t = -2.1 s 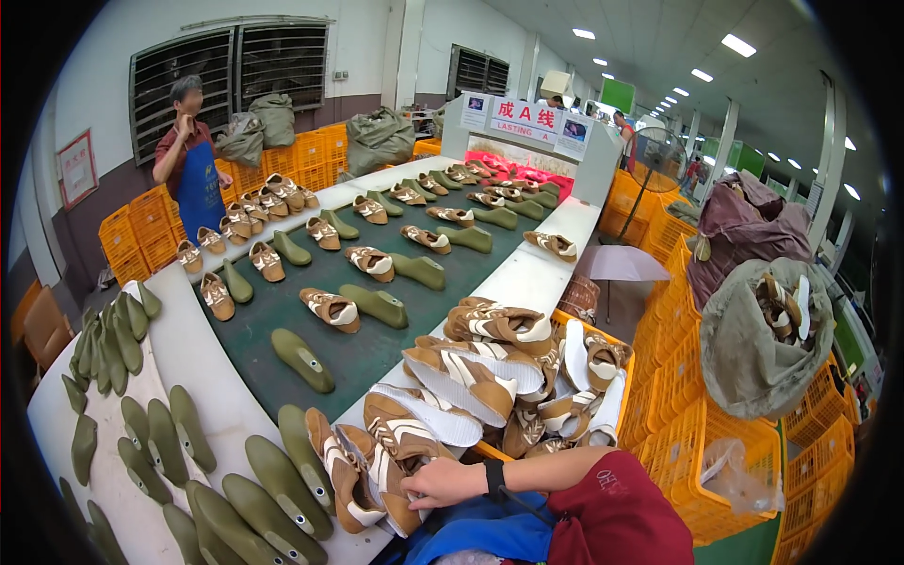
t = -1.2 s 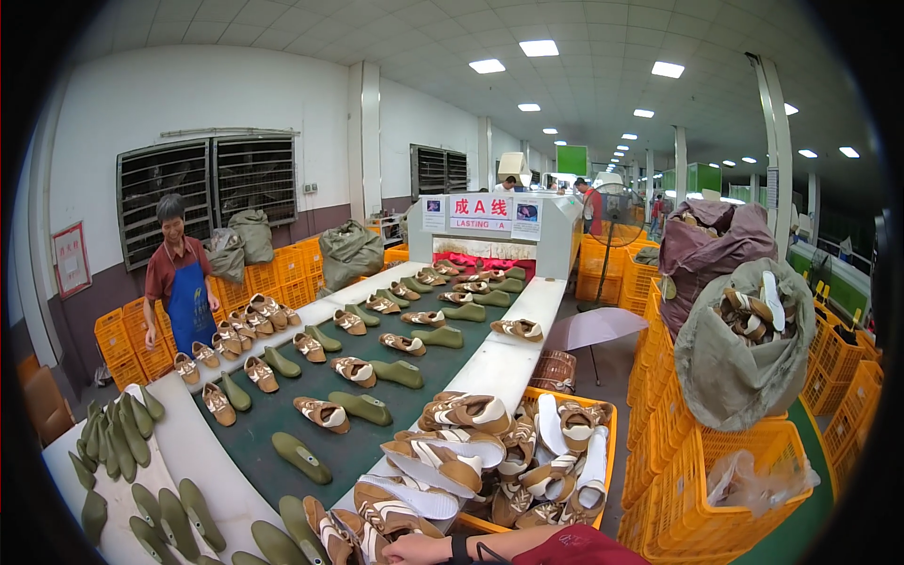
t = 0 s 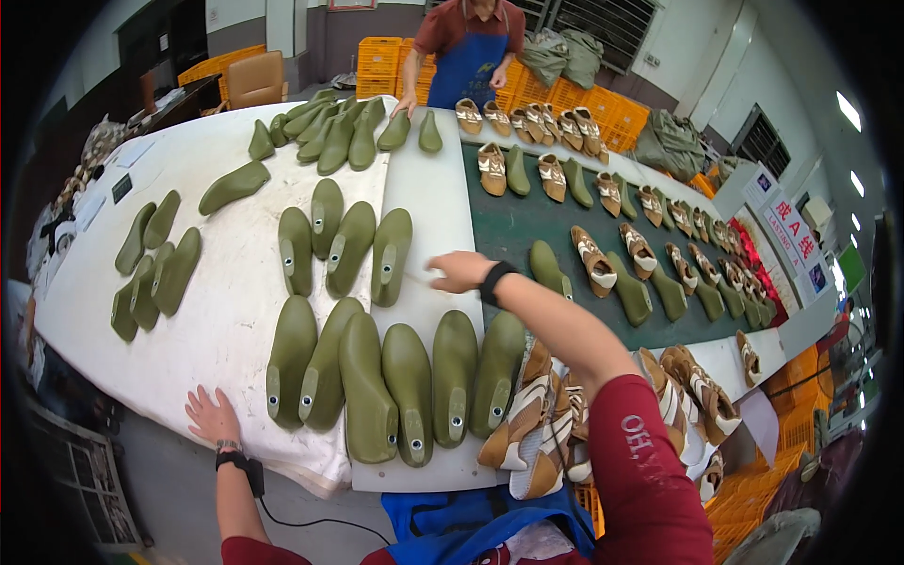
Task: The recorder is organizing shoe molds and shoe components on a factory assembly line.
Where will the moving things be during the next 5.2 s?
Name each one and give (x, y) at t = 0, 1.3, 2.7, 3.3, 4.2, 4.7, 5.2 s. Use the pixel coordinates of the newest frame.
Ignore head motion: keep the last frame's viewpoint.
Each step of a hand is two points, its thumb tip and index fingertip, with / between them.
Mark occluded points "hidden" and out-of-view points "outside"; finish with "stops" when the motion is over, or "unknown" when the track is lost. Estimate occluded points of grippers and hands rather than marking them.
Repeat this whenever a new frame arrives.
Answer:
green shoe last: (391, 256) (422, 245) (427, 254) stops
brown and white shoe upper: hidden hidden (639, 355) (566, 233) (537, 238) stops
brown and white shoe upper: (520, 410) (520, 410) (520, 410) (520, 410) (520, 410) (520, 410) (540, 401)
right hand: (433, 284)/(431, 270) (426, 283)/(414, 265) (684, 389)/(673, 383) (566, 278)/(574, 267) (469, 289)/(462, 276) (528, 453)/(511, 429) (513, 459)/(514, 418)

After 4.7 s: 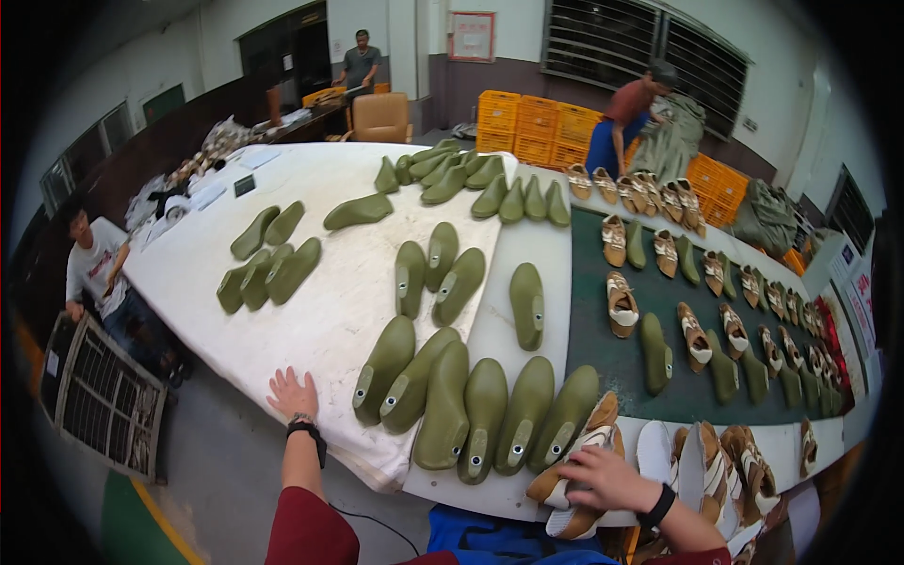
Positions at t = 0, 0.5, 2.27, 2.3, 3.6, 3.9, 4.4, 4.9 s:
brown and white shoe upper: (590, 497) (590, 497) (664, 444) (657, 450) (633, 450) stops
brown and white shoe upper: (581, 446) (587, 448) (602, 439) stops
right hand: (572, 496)/(562, 470) (557, 501)/(568, 462) (638, 492)/(637, 477) (633, 498)/(630, 484) (587, 499)/(591, 482) (553, 500)/(554, 474) (518, 465)/(528, 442) (533, 456)/(545, 440)

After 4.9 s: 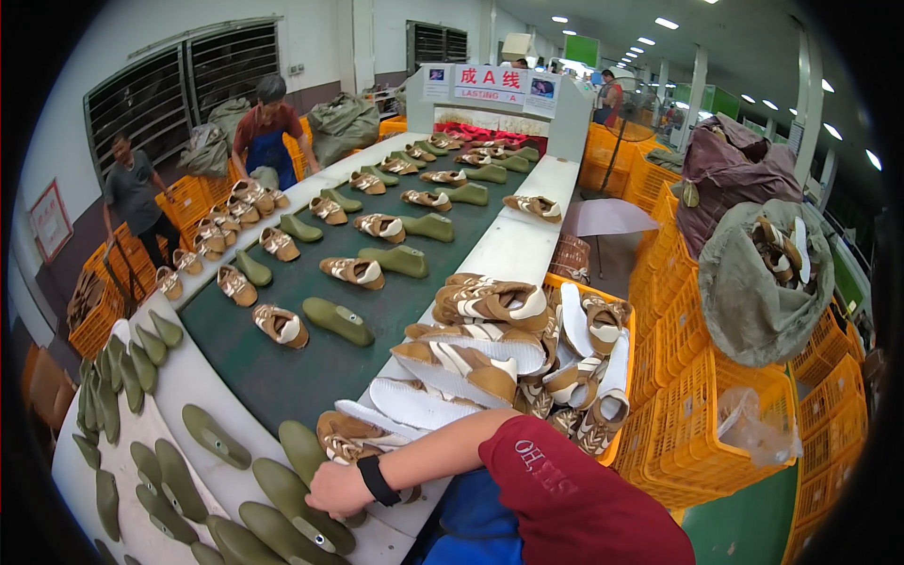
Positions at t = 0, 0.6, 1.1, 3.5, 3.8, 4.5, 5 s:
brown and white shoe upper: (376, 428) (376, 428) (391, 432) (391, 285) (439, 270) (522, 241) (414, 202)
right hand: (339, 515)/(328, 498) (348, 512)/(325, 498) (436, 472)/(407, 449) (489, 301)/(447, 301) (499, 298)/(455, 299) (537, 240)/(536, 230) (482, 173)/(480, 161)

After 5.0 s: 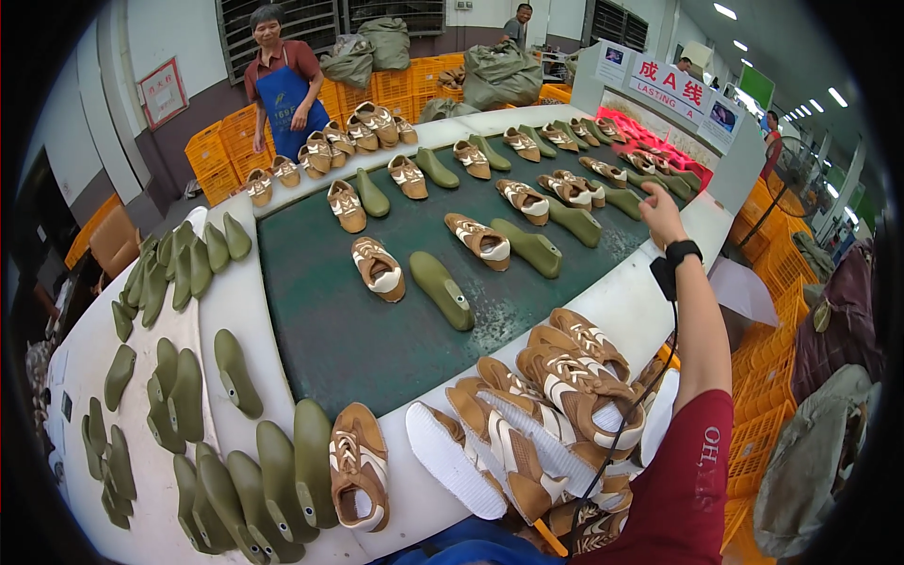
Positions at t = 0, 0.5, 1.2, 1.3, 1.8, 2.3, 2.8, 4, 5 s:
green shoe last: (237, 373) (237, 373) (237, 373) (237, 373) (247, 350) (228, 327) (222, 233) stops
green shoe last: (186, 394) (186, 394) (186, 394) (186, 394) (186, 394) (186, 394) (185, 381) (326, 339) (326, 339)
brown and white shoe upper: (359, 466) (359, 466) (359, 466) (359, 466) (359, 466) (359, 466) (359, 466) (359, 466) (328, 415)
left hand: (223, 555)/(217, 556) (197, 537)/(186, 538) (192, 534)/(181, 536) (193, 535)/(181, 537) (193, 539)/(182, 540) (197, 542)/(184, 542) (197, 541)/(184, 541) (187, 544)/(178, 548) unknown
right hand: (643, 205)/(646, 188) (628, 302)/(619, 283) (229, 409)/(228, 396) (239, 405)/(237, 389) (256, 366)/(253, 359) (233, 345)/(222, 328) (193, 410)/(193, 405) (297, 447)/(301, 445) (391, 429)/(349, 436)

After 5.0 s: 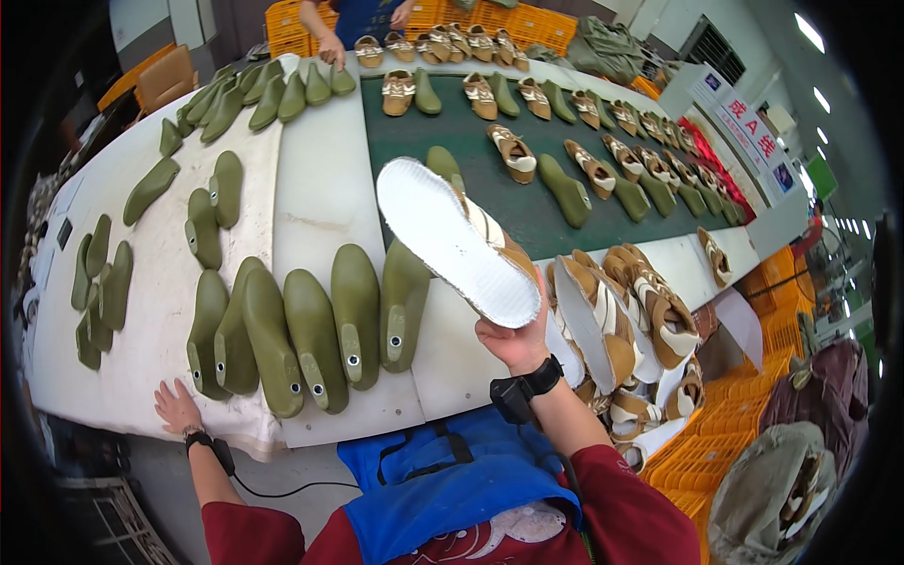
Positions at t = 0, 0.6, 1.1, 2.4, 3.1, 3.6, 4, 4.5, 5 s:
brown and white shoe upper: (460, 243) (405, 167) (441, 162) stops
green shoe last: (404, 305) (404, 305) (404, 305) (423, 287) (463, 316) (466, 313) (490, 315) (468, 311) (471, 317)
green shoe last: (356, 315) (356, 315) (356, 315) (371, 304) (411, 328) (416, 335) (427, 334) (416, 329) (416, 336)
green shoe last: (315, 339) (315, 339) (315, 339) (315, 339) (315, 339) (320, 335) (380, 304) stops
green shoe last: (273, 340) (273, 340) (273, 340) (273, 340) (273, 340) (276, 329) (332, 295) (326, 303) (326, 303)
green shoe last: (208, 333) (208, 333) (208, 333) (208, 333) (208, 333) (208, 333) (208, 333) (208, 333) (205, 315)
right hand: (535, 266)/(494, 261) (405, 182)/(416, 166) (367, 318)/(368, 298) (392, 317)/(378, 305) (418, 343)/(415, 318) (423, 356)/(427, 334) (422, 356)/(431, 335) (430, 331)/(428, 322) (433, 341)/(431, 330)

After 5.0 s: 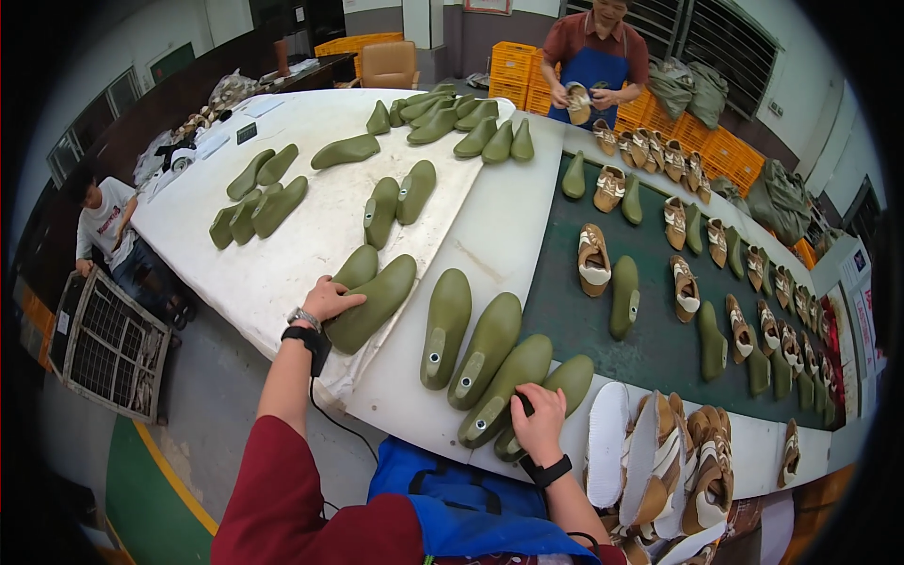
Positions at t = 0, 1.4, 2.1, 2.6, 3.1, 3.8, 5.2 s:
green shoe last: (558, 394) (571, 385) (562, 286) (624, 326) stops
green shoe last: (373, 302) (418, 320) stops
green shoe last: (350, 274) (382, 312) stops
brown and white shoe upper: (709, 468) (709, 468) (709, 468) (709, 468) (708, 460) (684, 384) (539, 373)
left hand: (362, 301)/(345, 294) (312, 311)/(297, 298) (311, 309)/(297, 298) (315, 305)/(297, 295) (310, 304)/(293, 294) (300, 307)/(285, 297) (299, 303)/(285, 294)
right hand: (518, 401)/(521, 391) (545, 445)/(568, 407) (555, 315)/(562, 287) (531, 400)/(537, 374) (700, 496)/(733, 479) (662, 484)/(676, 473) (524, 429)/(533, 431)

